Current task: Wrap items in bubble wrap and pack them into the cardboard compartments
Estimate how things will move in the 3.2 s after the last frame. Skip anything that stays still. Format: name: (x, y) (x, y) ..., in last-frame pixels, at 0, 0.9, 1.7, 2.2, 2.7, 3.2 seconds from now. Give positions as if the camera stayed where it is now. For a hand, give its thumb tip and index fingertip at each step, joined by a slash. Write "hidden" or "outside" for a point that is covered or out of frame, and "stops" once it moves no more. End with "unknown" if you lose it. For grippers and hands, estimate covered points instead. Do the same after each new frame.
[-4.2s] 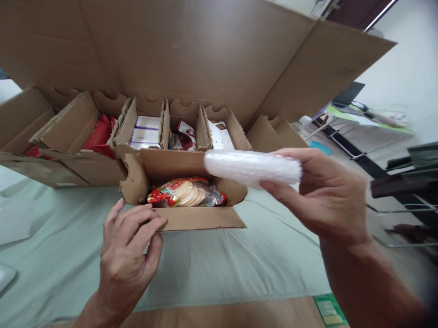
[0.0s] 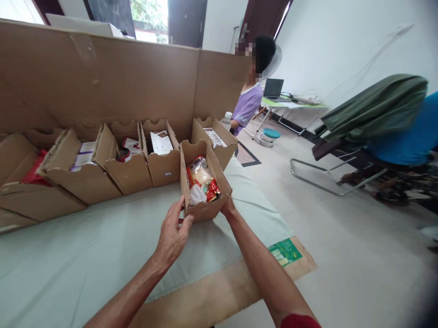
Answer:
cardboard compartment with red snack bag: (203, 182) (192, 150) (184, 145) stops
cardboard compartment with white carton: (162, 152) (162, 152) (161, 156) (215, 226) (160, 192) (161, 181)
left hand: (189, 214)/(185, 195) (186, 171)/(183, 175) (158, 218)/(158, 217) (156, 253)/(151, 227) (124, 223)/(125, 209) (117, 223)/(115, 210)
right hand: (217, 177)/(208, 173) (201, 172)/(206, 178) (168, 162)/(164, 164) (261, 266)/(266, 225) (185, 210)/(188, 201) (184, 205)/(186, 198)

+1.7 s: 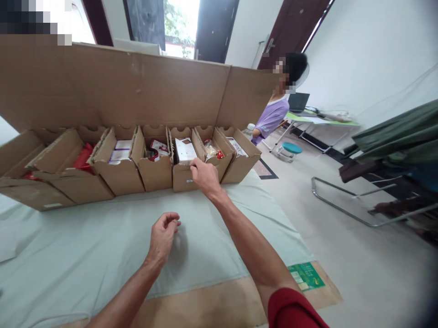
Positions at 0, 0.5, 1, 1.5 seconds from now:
cardboard compartment with white carton: (185, 159) (234, 234) (182, 194) (182, 183)
left hand: (179, 218)/(177, 217) (175, 250)/(171, 225) (148, 218)/(149, 205) (142, 216)/(140, 204)
right hand: (192, 166)/(188, 167) (282, 284)/(288, 242) (205, 214)/(207, 206) (203, 209)/(204, 203)

